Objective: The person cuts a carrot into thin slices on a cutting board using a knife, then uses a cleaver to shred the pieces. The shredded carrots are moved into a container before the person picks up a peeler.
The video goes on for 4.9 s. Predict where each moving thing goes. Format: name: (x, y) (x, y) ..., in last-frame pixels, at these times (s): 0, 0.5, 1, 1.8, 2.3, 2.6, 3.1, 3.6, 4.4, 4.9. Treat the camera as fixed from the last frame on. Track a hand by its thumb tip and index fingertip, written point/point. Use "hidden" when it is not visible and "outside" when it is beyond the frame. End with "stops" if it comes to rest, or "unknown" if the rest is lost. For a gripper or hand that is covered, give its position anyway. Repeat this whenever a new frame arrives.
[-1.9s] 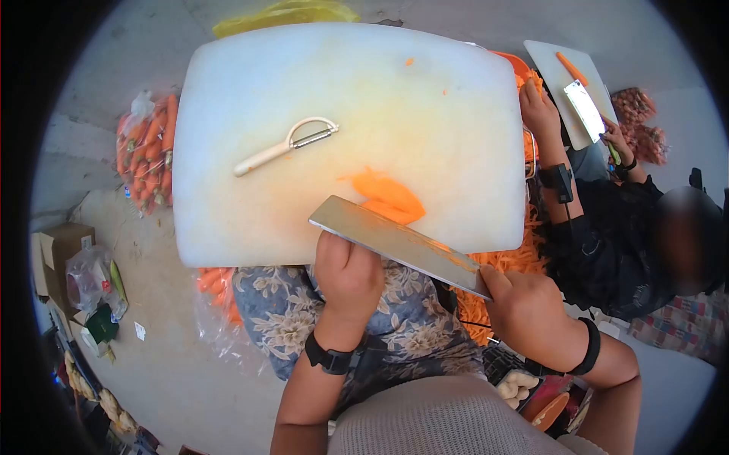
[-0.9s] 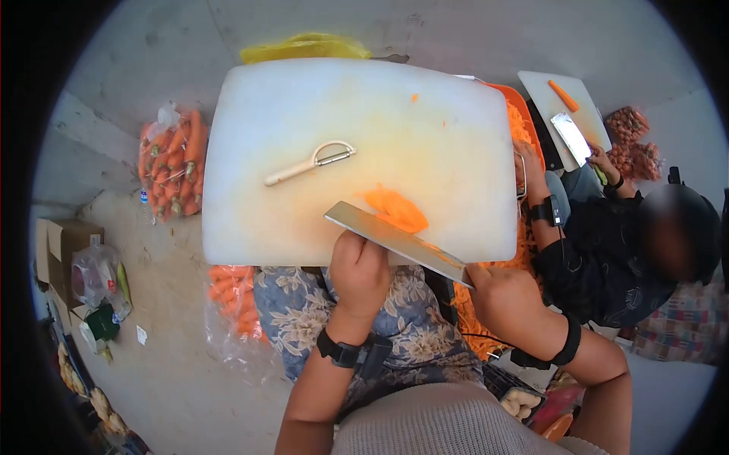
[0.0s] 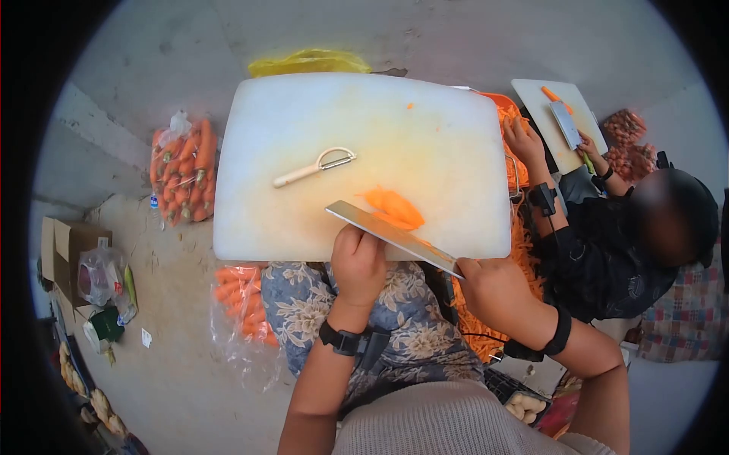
steel cleaver: (394, 237) (375, 219) (362, 202) (474, 177) (470, 177) stops
tapered carrot chunk: hidden hidden (386, 229) (367, 226) (289, 202) (284, 206) stops
bunch of thin carrot slices: (394, 208) (394, 208) (394, 208) (394, 208) (394, 208) (406, 208) (405, 207) (413, 218) (394, 209) (395, 206)
left hand: (379, 237)/(379, 223) (382, 236)/(381, 228) (386, 238)/(379, 221) (371, 241)/(355, 220) (288, 213)/(270, 191) (407, 205)/(416, 188) (400, 211)/(406, 190) (424, 238)/(429, 197) (393, 244)/(391, 229) (390, 237)/(391, 230)
right hand: (467, 282)/(471, 279) (447, 260)/(448, 255) (424, 247)/(427, 246) (473, 216)/(475, 229) (470, 218)/(471, 226) (469, 218)/(469, 224) (466, 220)/(469, 230) (469, 218)/(471, 227) (470, 220)/(471, 226) (465, 220)/(467, 222)

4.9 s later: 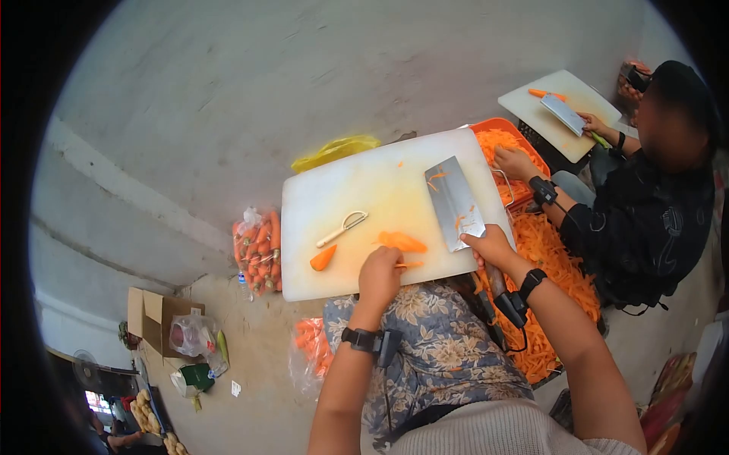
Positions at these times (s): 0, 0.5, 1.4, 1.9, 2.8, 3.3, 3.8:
steel cleaver: (454, 205) (454, 204) (454, 205) (454, 205) (452, 205) (454, 204) (405, 239)
left hand: (399, 266)/(397, 260) (402, 257)/(398, 237) (415, 259)/(414, 242) (409, 257)/(401, 234) (410, 265)/(399, 240) (396, 272)/(388, 258) (399, 267)/(398, 258)
right hand: (462, 239)/(470, 241) (464, 237)/(471, 247) (462, 237)/(472, 249) (460, 238)/(470, 247) (462, 236)/(472, 242) (462, 236)/(471, 239) (446, 263)/(452, 259)

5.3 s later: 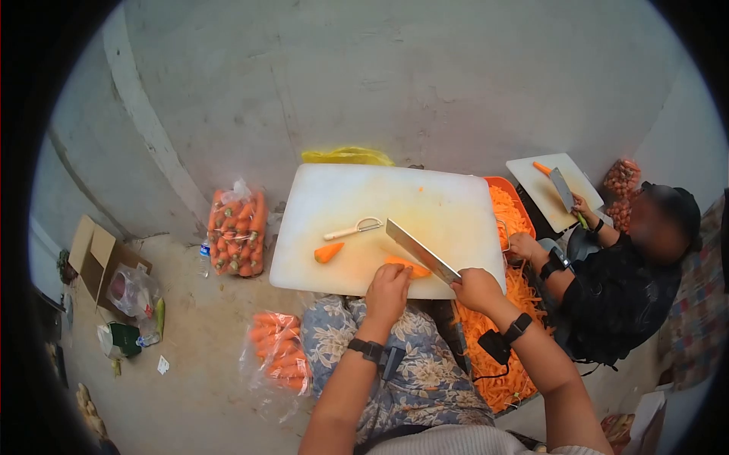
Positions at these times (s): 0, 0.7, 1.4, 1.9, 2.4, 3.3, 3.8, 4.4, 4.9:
steel cleaver: (423, 251) (409, 262) (430, 236) (428, 242) (419, 255) (407, 264) (418, 270) (405, 262) (410, 266)
left hand: (409, 279)/(410, 269) (408, 279)/(408, 270) (408, 280)/(406, 267) (404, 280)/(398, 256) (403, 282)/(402, 267) stops
right hand: (453, 285)/(461, 287) (444, 289)/(452, 291) (461, 268)/(470, 270) (464, 267)/(470, 268) (455, 278)/(462, 278) (451, 290)/(455, 290) (457, 292)/(466, 293) (443, 285)/(453, 289) (449, 291)/(459, 294)

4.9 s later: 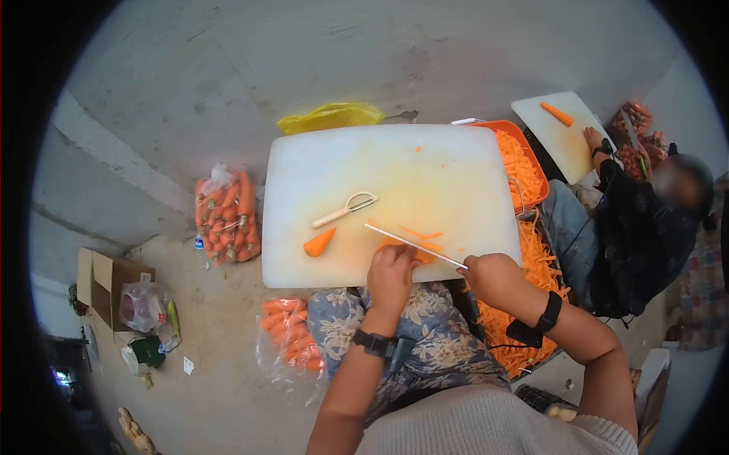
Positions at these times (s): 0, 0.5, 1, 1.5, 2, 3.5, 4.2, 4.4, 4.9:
steel cleaver: (416, 246) (401, 232) (411, 244) (400, 239) (400, 242) (401, 233) (404, 220) (400, 236) (386, 229)
right hand: (463, 272)/(474, 274) (440, 260)/(452, 263) (460, 274)/(469, 275) (451, 273)/(458, 273) (448, 271)/(459, 273) (448, 266)/(460, 269) (440, 257)/(453, 261) (446, 264)/(459, 266) (430, 258)/(442, 258)

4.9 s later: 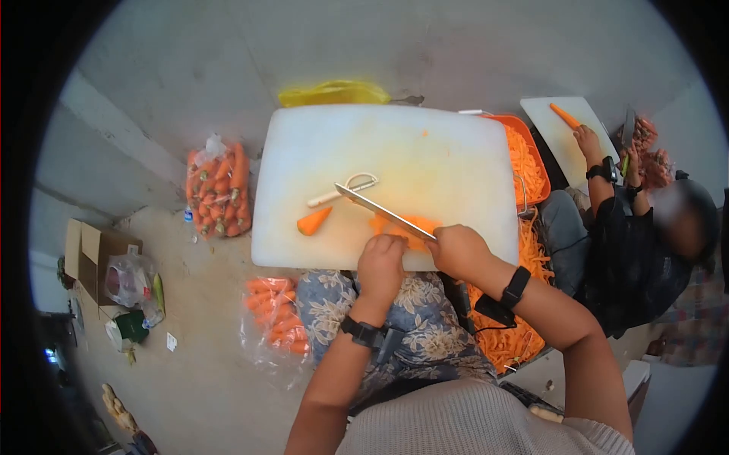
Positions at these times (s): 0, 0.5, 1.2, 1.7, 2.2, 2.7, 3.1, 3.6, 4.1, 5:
steel cleaver: (386, 213) (399, 227) (387, 222) (383, 217) (401, 224) (403, 208) (401, 230) (404, 210) (398, 230) (417, 231)
bunch of thin carrot slices: (407, 230) (407, 231) (404, 231) (406, 229) (410, 230) (406, 238) (412, 225) (409, 235) (411, 224) (422, 220)
right hand: (430, 247)/(442, 248) (445, 262)/(457, 265) (440, 261)/(447, 260) (435, 250)/(441, 254) (445, 260)/(458, 262) (438, 248)/(449, 250) (448, 270)/(455, 271) (436, 252)/(446, 254) (439, 271)/(451, 272) (464, 271)/(466, 267)

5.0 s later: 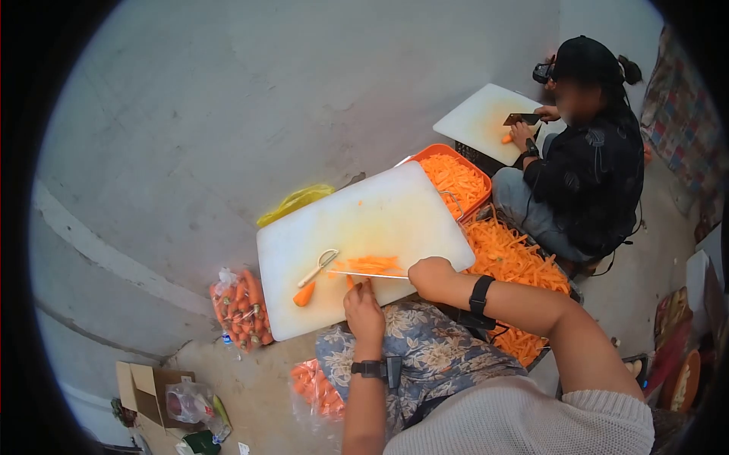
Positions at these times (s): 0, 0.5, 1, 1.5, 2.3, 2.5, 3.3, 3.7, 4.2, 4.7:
steel cleaver: (369, 274) (358, 287) (384, 251) (435, 172) (383, 246) (423, 194) (373, 263) (373, 251) (397, 243) (368, 287)
tapered carrot chunk: (304, 295) (304, 295) (304, 295) (304, 295) (304, 295) (303, 296) (365, 288) (367, 288) (368, 287) (370, 283)
bunch of thin carrot slices: (369, 265) (369, 265) (390, 250) (446, 174) hidden hidden hidden hidden hidden hidden
left hand: (370, 297)/(366, 281) (317, 304)/(304, 299) (330, 305)/(314, 297) (333, 308)/(329, 301) (319, 306)/(303, 302) (303, 306)/(284, 301) (364, 296)/(352, 288) stops
right hand: (421, 286)/(423, 282) (395, 298)/(408, 296) (412, 267)/(424, 270) (449, 190)/(461, 193) (408, 255)/(413, 258) (434, 216)/(439, 221) (414, 273)/(424, 271) (410, 267)/(421, 265) (429, 261)/(441, 259) (412, 289)/(410, 282)

